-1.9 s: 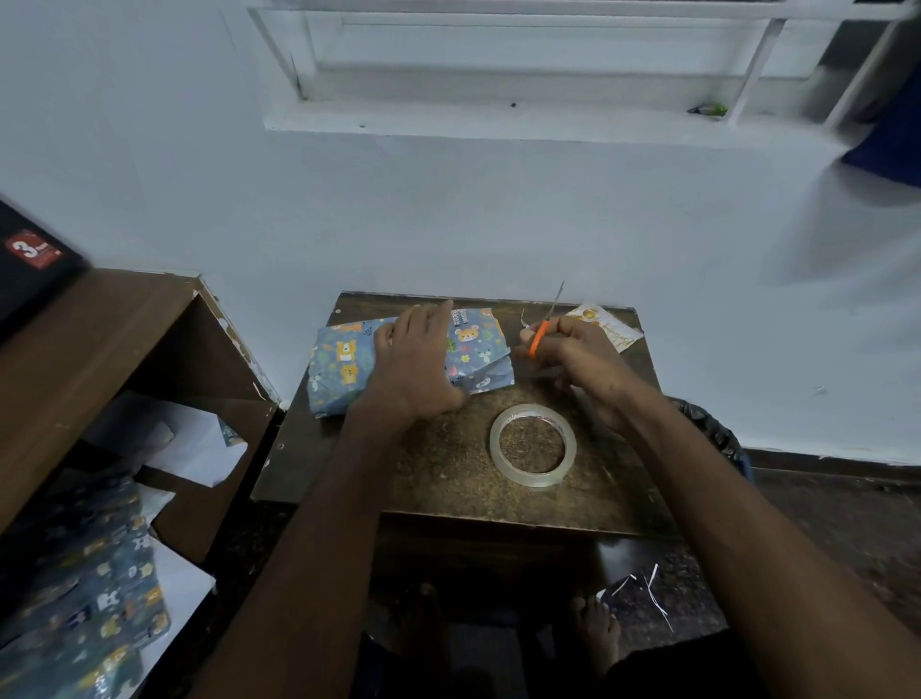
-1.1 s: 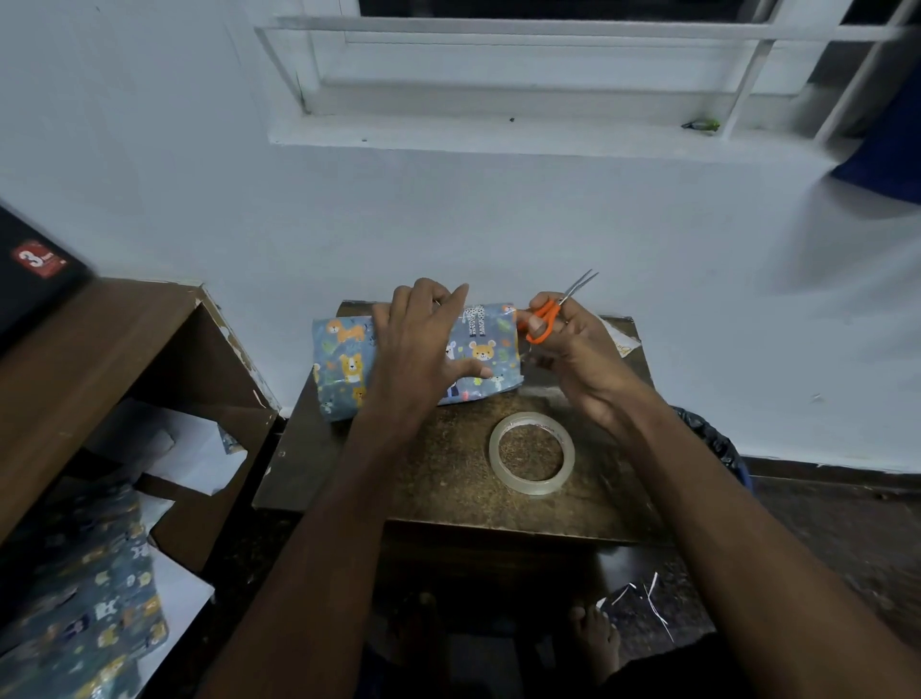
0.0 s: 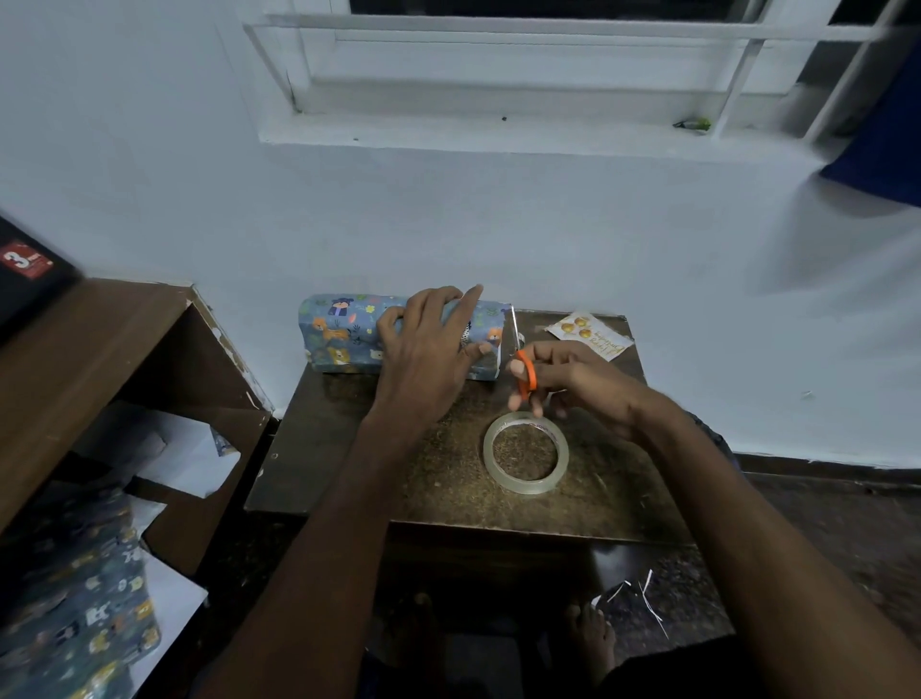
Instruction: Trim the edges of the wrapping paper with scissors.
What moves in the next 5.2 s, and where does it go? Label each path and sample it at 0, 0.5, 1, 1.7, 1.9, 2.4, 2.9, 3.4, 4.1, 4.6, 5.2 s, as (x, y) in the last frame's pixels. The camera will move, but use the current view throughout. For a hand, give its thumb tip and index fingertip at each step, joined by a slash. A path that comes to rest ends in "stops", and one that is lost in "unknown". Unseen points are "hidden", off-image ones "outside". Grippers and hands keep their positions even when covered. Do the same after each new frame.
orange-handled scissors: (522, 357) (503, 354) (503, 352) (507, 339) (502, 343) (498, 348) (495, 350) (489, 350) (486, 347) stops
left hand: (485, 336)/(469, 288) (470, 322)/(477, 286) (469, 328)/(480, 291) (467, 324)/(480, 286) (473, 330)/(486, 292) (482, 326)/(484, 319) (483, 327)/(486, 321) (483, 328)/(486, 322) (477, 336)/(484, 321) stops
right hand: (512, 368)/(511, 377) (491, 353)/(494, 370) (487, 345)/(496, 360) (501, 329)/(492, 318) (497, 336)/(491, 333) (492, 346)/(492, 342) (485, 343)/(489, 355) (479, 350)/(486, 356) (476, 347)/(482, 354) stops

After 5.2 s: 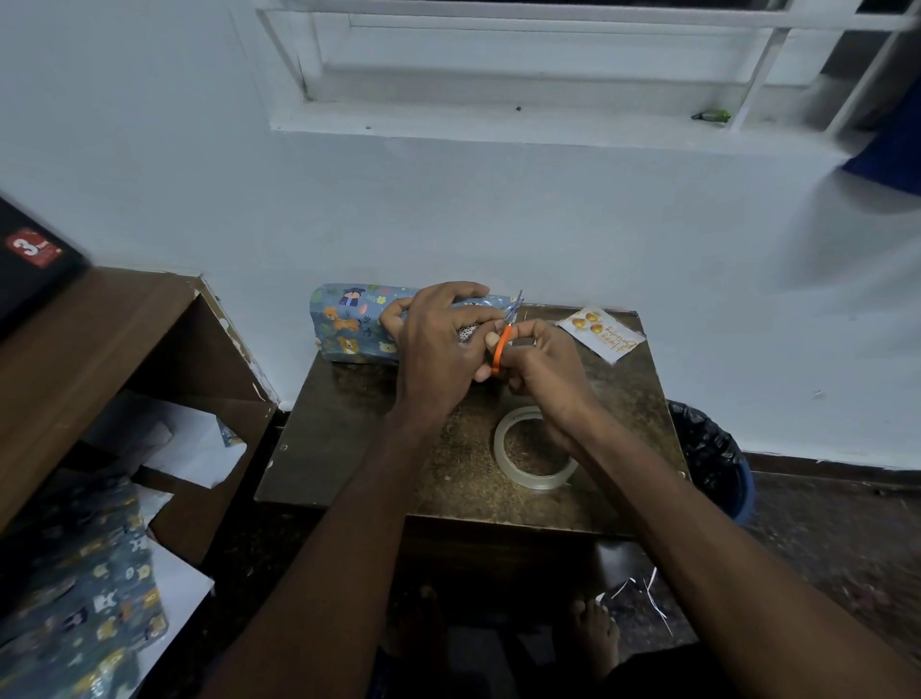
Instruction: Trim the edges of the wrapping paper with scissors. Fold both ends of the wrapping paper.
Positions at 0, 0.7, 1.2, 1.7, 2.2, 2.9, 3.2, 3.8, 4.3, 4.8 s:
box wrapped in blue patterned paper: (412, 327) (413, 326) (413, 327) (413, 327) (414, 327) (413, 329) (431, 311) (430, 291) (451, 298) (461, 341)
orange-handled scissors: (507, 336) (562, 353) (559, 368) (566, 356) (577, 368) (590, 381) (602, 383) stops
left hand: (490, 326)/(499, 315) (490, 316)/(495, 307) (489, 316)/(494, 306) (489, 317)/(494, 306) (490, 317)/(497, 307) (468, 369)/(454, 278) (470, 326)/(460, 271) (442, 321)/(436, 232) (438, 255)/(384, 202) (413, 290)/(431, 279)
right hand: (491, 338)/(496, 342) (559, 376)/(568, 370) (561, 384)/(576, 372) (586, 367)/(580, 360) (588, 372)/(578, 370) (611, 377)/(603, 373) (559, 316)/(544, 322) (524, 296)/(494, 305) (477, 343)/(475, 326) (504, 305)/(489, 313)

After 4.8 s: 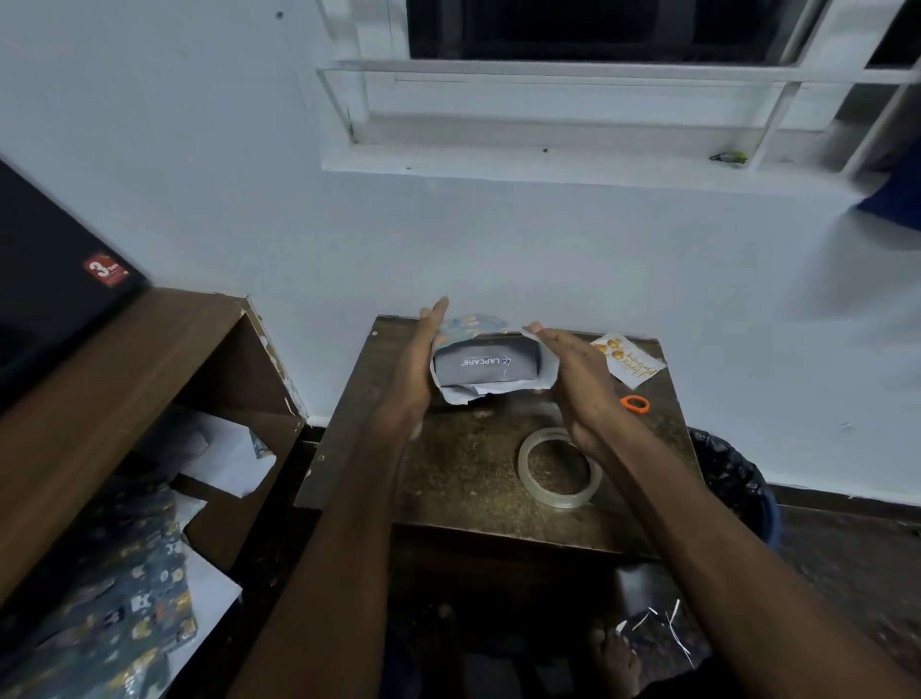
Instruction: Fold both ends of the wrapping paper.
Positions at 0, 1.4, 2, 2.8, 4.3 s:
box wrapped in blue patterned paper: (489, 363) (463, 359) (474, 333) (470, 330) (464, 352)
left hand: (446, 315)/(462, 305) (435, 342)/(432, 327) (446, 358)/(456, 334) (452, 338)/(444, 321) (468, 358)/(465, 328)
right hand: (530, 330)/(516, 337) (482, 366)/(488, 331) (501, 351)/(504, 320) (509, 339)/(511, 309) (504, 358)/(492, 337)

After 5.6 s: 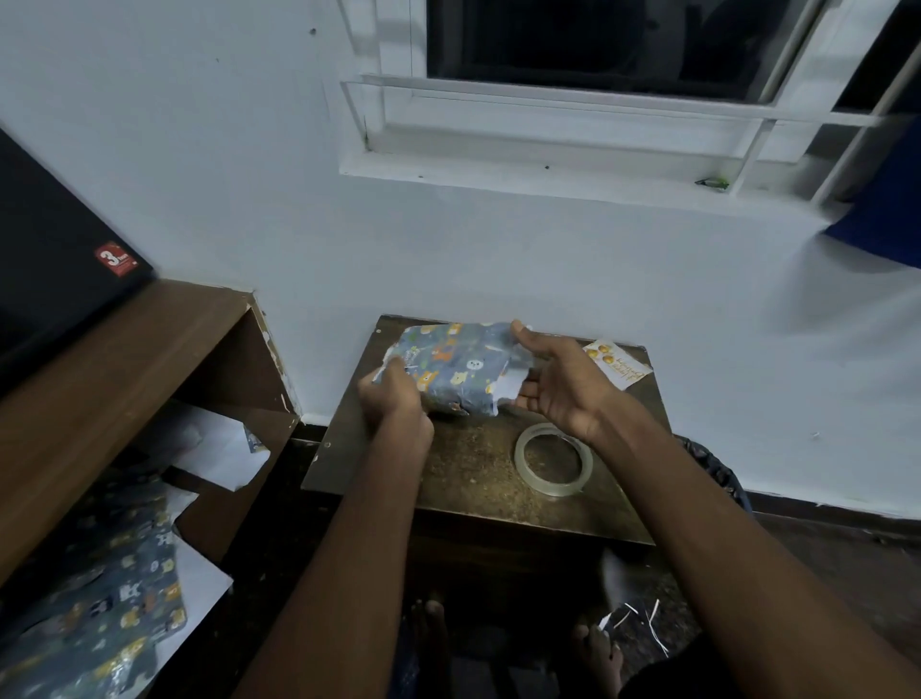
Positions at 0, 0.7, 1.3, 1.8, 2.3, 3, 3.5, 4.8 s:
box wrapped in blue patterned paper: (455, 368) (475, 326) (466, 346) (464, 350) (459, 350) (460, 348) (466, 356) (459, 350)
left hand: (403, 357)/(408, 360) (434, 355)/(439, 370) (444, 343)/(411, 330) (466, 331)/(415, 279) (462, 339)/(409, 295) (488, 315)/(460, 314) (487, 310)/(492, 286) (465, 339)/(432, 280)
right hand: (508, 333)/(494, 346) (495, 341)/(506, 329) (476, 352)/(485, 331) (484, 355)/(520, 309) (489, 352)/(508, 331) (489, 363)/(508, 335) (485, 356)/(492, 328) (481, 332)/(491, 317)

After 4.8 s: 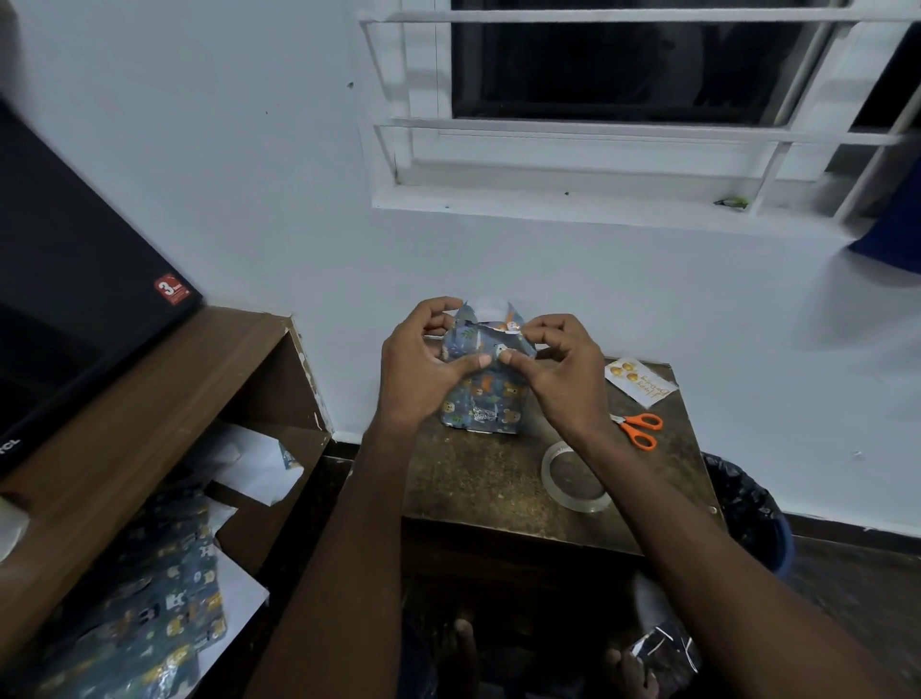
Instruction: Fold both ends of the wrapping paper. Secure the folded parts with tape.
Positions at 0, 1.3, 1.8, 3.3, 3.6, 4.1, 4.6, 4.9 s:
box wrapped in blue patterned paper: (485, 369) (485, 376) (487, 381) (484, 384) (484, 383) (487, 385) (494, 388) (494, 388)
left hand: (490, 359)/(459, 304) (471, 340)/(474, 324) (467, 341)/(473, 333) (463, 336)/(470, 342) (459, 329)/(467, 337) (529, 318)/(560, 306) (530, 326)/(563, 323) (539, 329)/(571, 329)
right hand: (505, 352)/(515, 338) (510, 349)/(504, 330) (516, 343)/(502, 332) (512, 350)/(506, 333) (530, 363)/(504, 335) (550, 375)/(521, 374) (558, 369)/(552, 353) (598, 460)/(568, 459)

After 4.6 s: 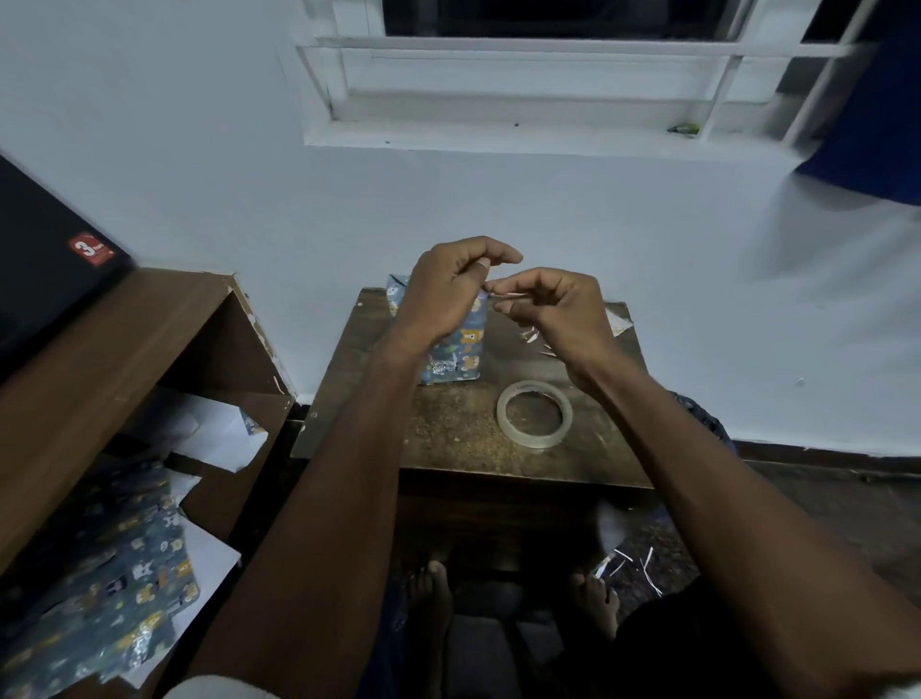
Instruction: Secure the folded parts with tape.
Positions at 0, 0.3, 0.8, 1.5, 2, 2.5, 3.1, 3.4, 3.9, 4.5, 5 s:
roll of clear tape: (534, 414) (533, 416) (513, 402) (513, 331) (504, 337) (513, 327) (508, 326) (509, 324) (511, 339) stops
left hand: (477, 263)/(511, 259) (485, 266)/(519, 264) (497, 271)/(521, 271) (513, 281)/(518, 280) (512, 285)/(515, 282) (502, 260)/(508, 249) (510, 262)/(514, 258) (511, 257)/(514, 255) (501, 253)/(501, 254) (526, 300)/(522, 274) (491, 287)/(524, 273)
right hand: (508, 307)/(500, 291) (551, 398)/(522, 399) (556, 413)/(536, 407) (538, 307)/(524, 308) (523, 328)/(519, 308) (517, 305)/(512, 289) (515, 302)/(507, 286) (518, 299)/(509, 283) (517, 316)/(505, 311) (535, 322)/(522, 301) (590, 359)/(588, 352)

